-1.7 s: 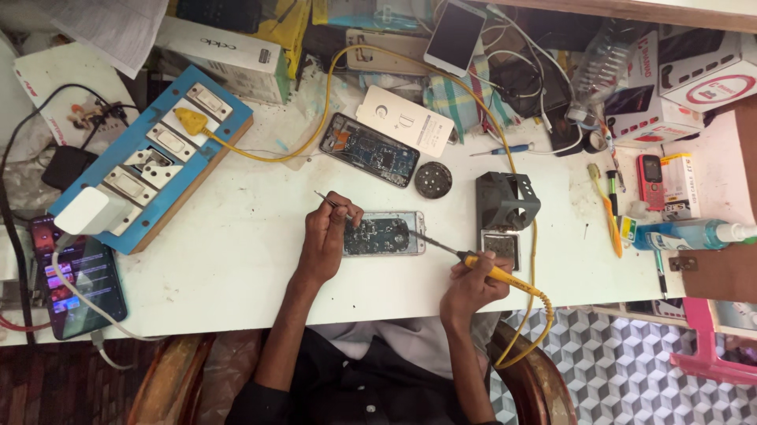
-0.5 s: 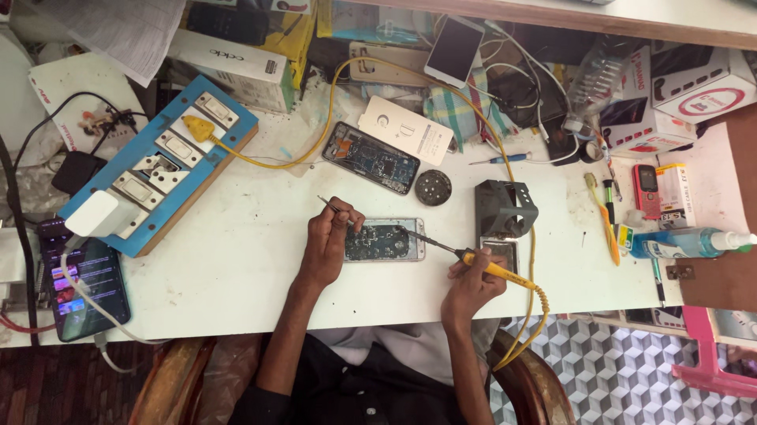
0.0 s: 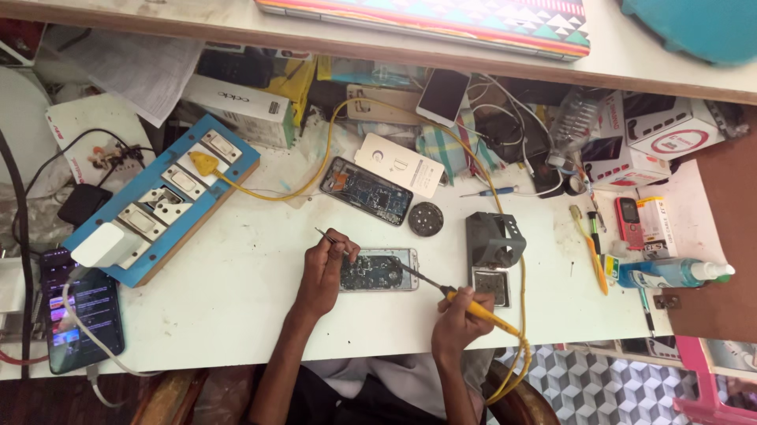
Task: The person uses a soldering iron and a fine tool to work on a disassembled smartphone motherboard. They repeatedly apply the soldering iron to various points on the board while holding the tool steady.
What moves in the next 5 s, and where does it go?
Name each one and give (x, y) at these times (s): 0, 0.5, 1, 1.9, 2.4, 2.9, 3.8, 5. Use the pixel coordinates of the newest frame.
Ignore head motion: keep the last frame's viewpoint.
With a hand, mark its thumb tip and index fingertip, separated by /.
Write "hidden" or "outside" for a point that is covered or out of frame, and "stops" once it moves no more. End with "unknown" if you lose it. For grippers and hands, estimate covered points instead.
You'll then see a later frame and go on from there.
right hand: (468, 285)/(463, 297) (473, 288)/(467, 296) (484, 296)/(471, 288) (474, 283)/(463, 292) (472, 281)/(461, 290) (469, 280)/(459, 289) (467, 281)/(457, 292) (468, 286)/(456, 293)

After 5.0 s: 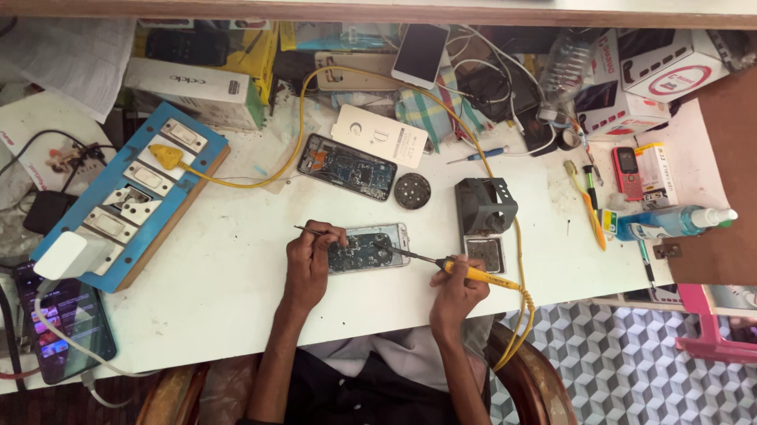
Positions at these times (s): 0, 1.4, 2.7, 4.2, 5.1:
yellow soldering iron: (457, 268) (456, 266) (486, 286) (474, 275) (472, 272)
right hand: (463, 256)/(452, 264) (463, 256)/(456, 261) (497, 274)/(487, 285) (486, 263)/(471, 270) (485, 258)/(472, 269)

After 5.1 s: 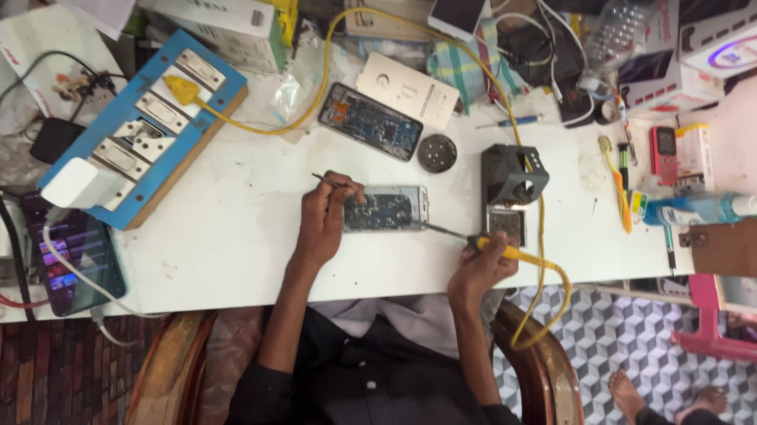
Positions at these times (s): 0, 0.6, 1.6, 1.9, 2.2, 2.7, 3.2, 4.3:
yellow soldering iron: (487, 244) (487, 241) (486, 239) (487, 237) (486, 237) (486, 236) (483, 236) (477, 232)
left hand: (348, 185)/(353, 193) (350, 183)/(352, 194) (346, 184)/(350, 195) (346, 182)/(351, 195) (344, 182)/(349, 194) (346, 182)/(349, 195) (341, 183)/(346, 196) (336, 178)/(350, 170)
right hand: (503, 231)/(488, 242) (499, 228)/(485, 242) (498, 225)/(485, 242) (498, 223)/(486, 242) (495, 224)/(484, 240) (494, 225)/(484, 236) (495, 223)/(482, 233) (485, 218)/(473, 232)

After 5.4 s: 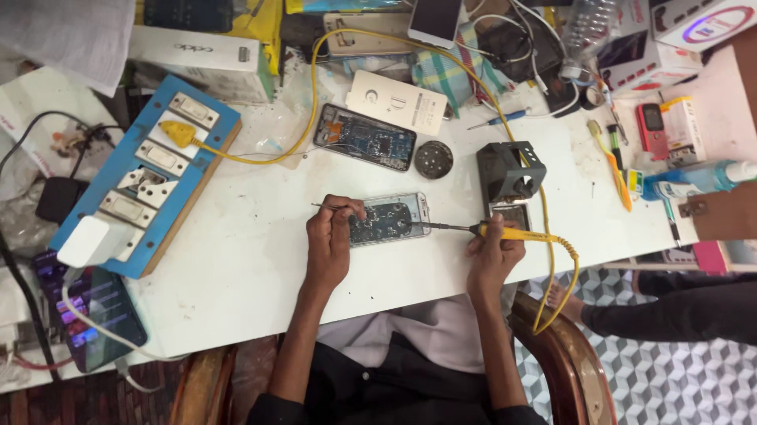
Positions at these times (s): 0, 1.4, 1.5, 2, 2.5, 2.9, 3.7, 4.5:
right hand: (499, 217)/(490, 229) (488, 227)/(484, 239) (487, 227)/(484, 241) (502, 223)/(492, 236) (498, 222)/(487, 233) (494, 222)/(484, 232) stops

